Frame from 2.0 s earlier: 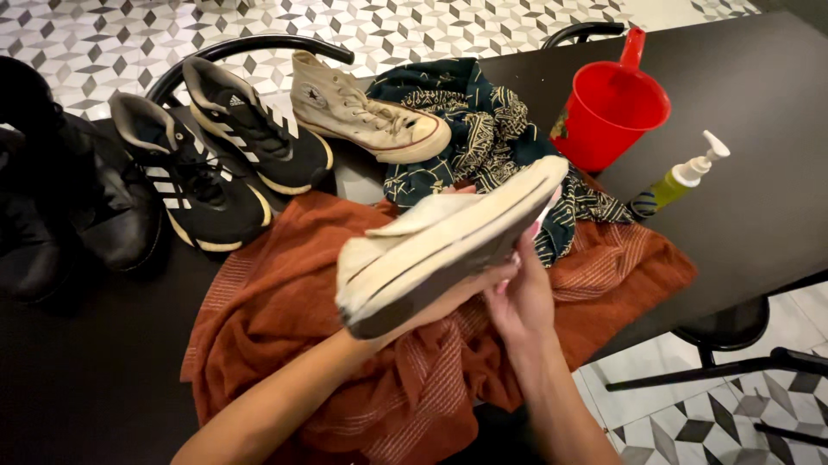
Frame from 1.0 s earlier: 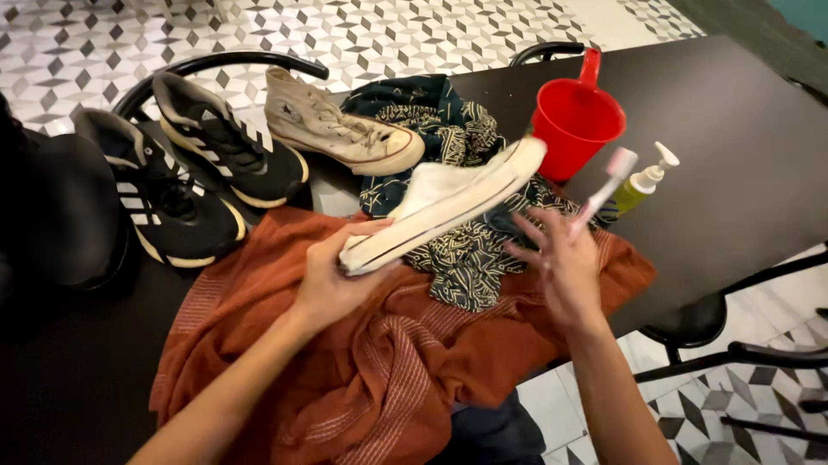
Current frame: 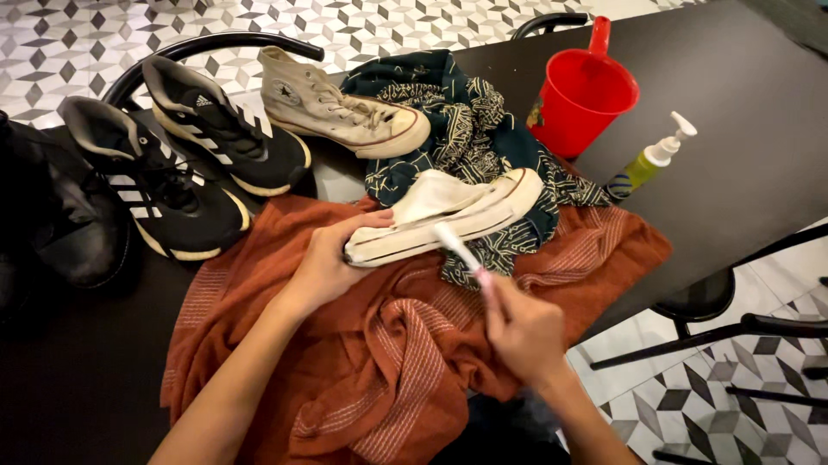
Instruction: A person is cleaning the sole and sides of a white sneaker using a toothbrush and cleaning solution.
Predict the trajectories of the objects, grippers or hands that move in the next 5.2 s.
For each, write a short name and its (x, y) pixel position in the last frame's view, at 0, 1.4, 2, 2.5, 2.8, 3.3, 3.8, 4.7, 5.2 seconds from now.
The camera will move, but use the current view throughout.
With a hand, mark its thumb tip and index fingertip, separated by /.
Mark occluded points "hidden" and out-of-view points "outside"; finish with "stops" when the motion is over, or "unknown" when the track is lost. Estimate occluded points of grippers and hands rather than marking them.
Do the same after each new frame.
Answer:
white canvas sneaker: (446, 217) (411, 205) (415, 213) (420, 215) (422, 210) (379, 157) (398, 214) (409, 233) (413, 236)
pink and white toothbrush: (474, 266) (462, 251) (512, 225) (526, 229) (491, 239) (565, 233) (505, 288) (431, 207) (457, 172)
left hand: (382, 265)/(393, 223) (375, 248)/(351, 216) (379, 253)/(371, 219) (378, 250)/(372, 229) (380, 249)/(371, 214) (325, 159)/(321, 138) (382, 157)/(392, 157) (406, 161)/(427, 185) (416, 159)/(426, 183)
right hand: (482, 287)/(478, 280) (468, 290)/(474, 242) (518, 257)/(520, 221) (533, 259)/(533, 230) (499, 277)/(495, 241) (550, 260)/(548, 231) (525, 309)/(516, 264) (455, 230)/(437, 205) (477, 194)/(460, 169)

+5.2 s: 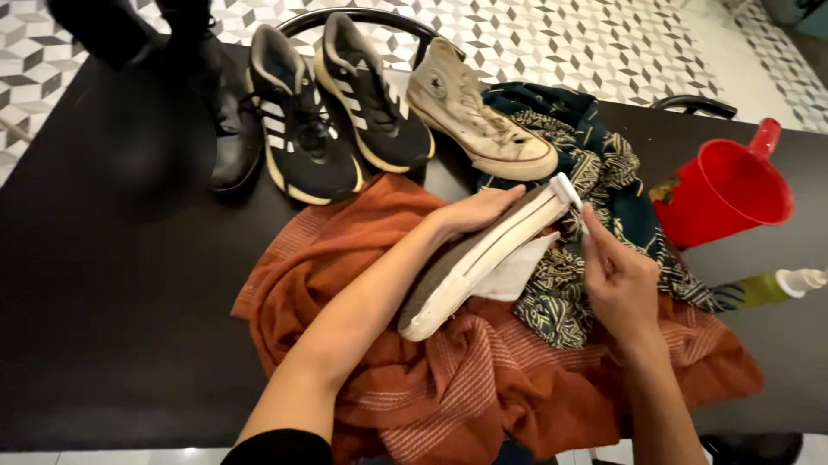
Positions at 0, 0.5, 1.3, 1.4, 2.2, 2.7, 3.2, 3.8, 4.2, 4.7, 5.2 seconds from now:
white canvas sneaker: (489, 256) (486, 259) (488, 265) (488, 264) (487, 264) (487, 265) (485, 254) (495, 242) (494, 239) (498, 248) (492, 246)
pink and white toothbrush: (580, 214) (609, 212) (601, 225) (593, 219) (565, 238) (593, 229) (578, 244) (457, 325) (458, 308) (491, 297) (476, 300)
right hand: (589, 242)/(585, 213) (620, 244)/(615, 216) (606, 253)/(608, 223) (608, 245)/(593, 217) (573, 268)/(566, 240) (596, 256)/(601, 222) (582, 268)/(585, 239) (491, 356)/(468, 323) (493, 329)/(470, 308) (513, 316)/(500, 303) (501, 321)/(488, 304)

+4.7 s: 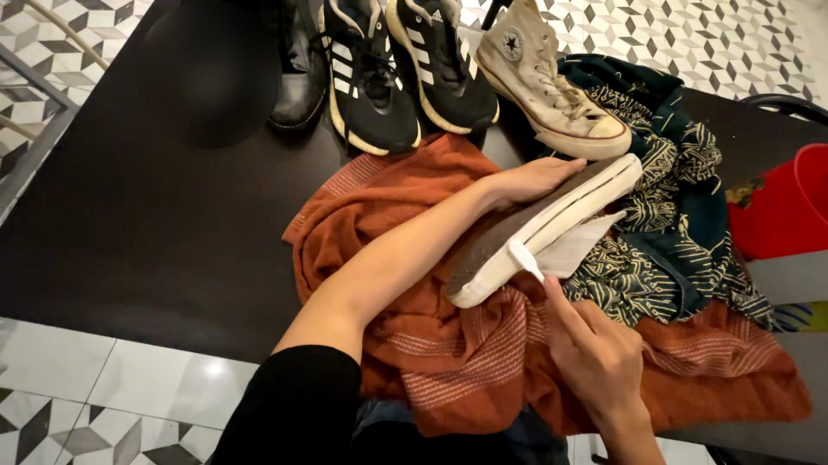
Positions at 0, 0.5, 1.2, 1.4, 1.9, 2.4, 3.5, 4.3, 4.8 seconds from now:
white canvas sneaker: (546, 227) (539, 225) (545, 230) (542, 235) (537, 240) (530, 218) (538, 235) stops
pink and white toothbrush: (538, 273) (522, 273) (535, 268) (624, 205) (642, 197) (709, 179) (647, 183) (632, 198) (628, 212)
left hand: (586, 160)/(593, 187) (581, 161)/(583, 191) (592, 161)/(593, 186) (597, 163)/(594, 191) (593, 163)/(590, 188) (586, 149)/(585, 179) (596, 162)/(608, 175) (600, 160)/(605, 173) (597, 157)/(599, 176)
right hand: (557, 296)/(548, 279) (544, 298)/(535, 278) (570, 303)/(553, 275) (636, 237)/(630, 208) (655, 231)/(646, 203) (697, 195)/(689, 178) (654, 222)/(654, 187) (656, 227)/(640, 206) (640, 240)/(638, 207)

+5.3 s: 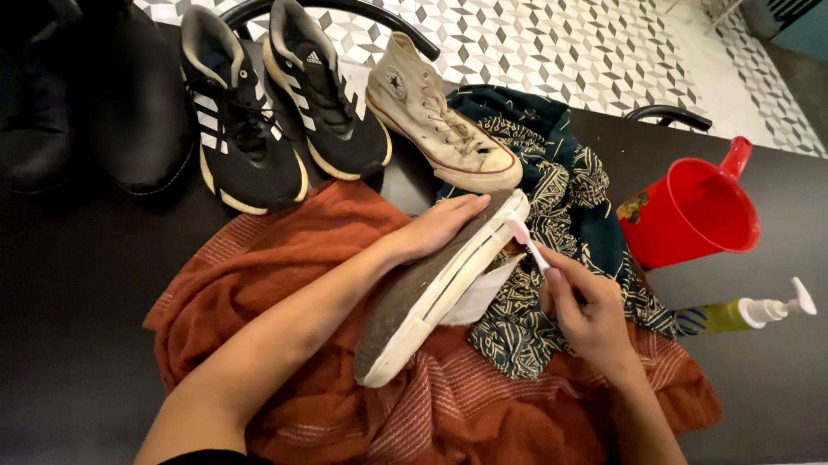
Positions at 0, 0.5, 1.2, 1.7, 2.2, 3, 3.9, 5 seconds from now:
white canvas sneaker: (442, 284) (441, 284) (441, 285) (445, 256) (451, 275) (448, 282) (450, 284) (455, 287)
pink and white toothbrush: (536, 253) (551, 228) (567, 233) (612, 260) (554, 253) (495, 267) (505, 258) (484, 332)
left hand: (489, 197)/(495, 214) (484, 202)/(497, 211) (485, 198)/(496, 210) (472, 170)/(479, 174) (509, 198)/(508, 218) (492, 197)/(512, 219) (493, 198)/(505, 203) (505, 207)/(516, 222)
right hand: (550, 269)/(535, 246) (557, 260)/(557, 228) (563, 249)/(572, 224) (590, 277)/(596, 273) (559, 296)/(563, 243) (517, 314)/(504, 265) (522, 311)/(514, 258) (509, 367)/(489, 321)

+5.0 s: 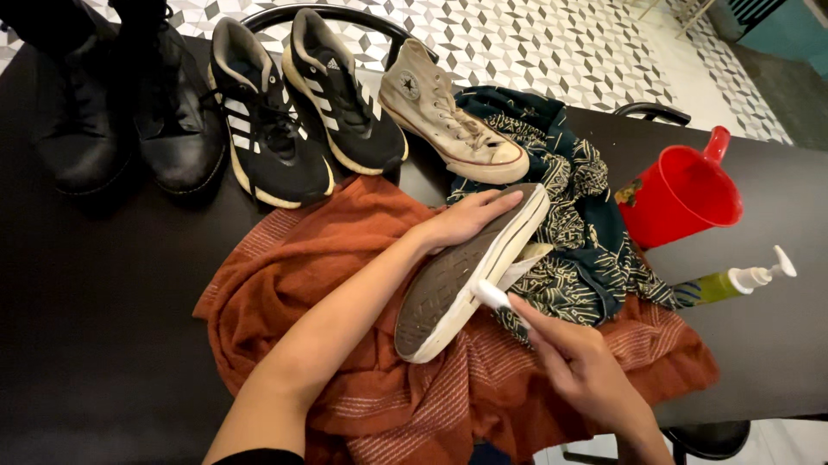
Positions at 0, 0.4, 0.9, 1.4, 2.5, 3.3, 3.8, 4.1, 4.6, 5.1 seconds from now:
white canvas sneaker: (474, 271) (472, 275) (476, 275) (472, 271) (467, 257) (473, 265) (470, 255) (553, 209) (579, 196) (567, 188)
pink and white toothbrush: (507, 306) (506, 301) (570, 231) (558, 313) (702, 270) (705, 265) (756, 316) stops
left hand: (518, 195)/(525, 210) (527, 199)/(523, 201) (521, 200)/(521, 199) (506, 198)/(510, 197) (497, 179)/(488, 193) (513, 191)/(509, 199) (503, 171)/(495, 180) (523, 120)/(533, 129) (494, 145)/(481, 134) (504, 205)/(480, 177)
right hand: (530, 337)/(510, 297) (529, 324)/(510, 291) (584, 249)/(568, 207) (540, 339)/(510, 298) (608, 289)/(604, 295) (644, 275)/(664, 265) (553, 313)/(572, 297) (560, 326)/(578, 313) (616, 288)/(614, 285) (628, 240)/(626, 219)

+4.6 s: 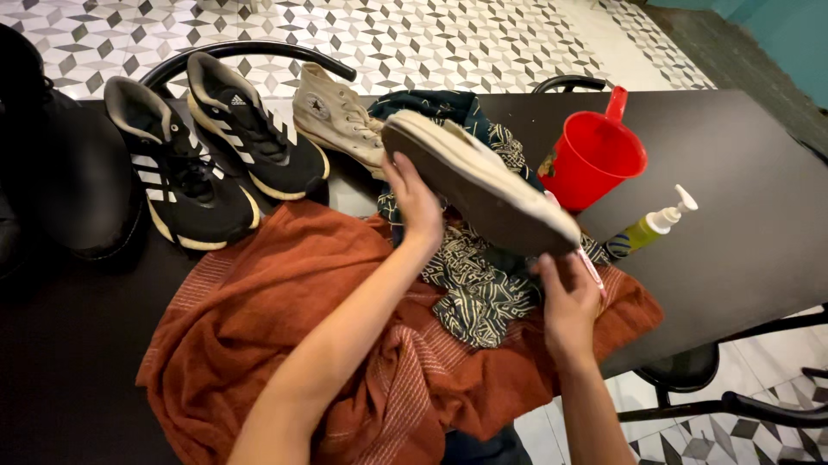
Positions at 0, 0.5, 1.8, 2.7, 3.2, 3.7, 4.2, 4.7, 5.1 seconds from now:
white canvas sneaker: (481, 181) (467, 175) (462, 201) (473, 211) stops
dark green patterned cloth: (481, 245) (481, 245) (478, 238) (478, 262) (479, 281) (492, 283) (488, 290) (516, 263) (486, 257)
left hand: (401, 148)/(392, 140) (423, 202)/(396, 180) (434, 251)/(399, 234) (467, 263)/(440, 195) (603, 193)/(615, 207) (612, 206)/(642, 233) (605, 189)/(635, 208) (445, 242)/(439, 162) (427, 297)/(423, 193)
right hand: (542, 258)/(541, 254) (545, 210)/(543, 191) (468, 290)/(479, 296) (509, 321)/(509, 321) (451, 416)/(449, 414) (452, 339)/(433, 335) (451, 350)/(456, 360) (592, 251)/(667, 253) (539, 274)/(547, 306)

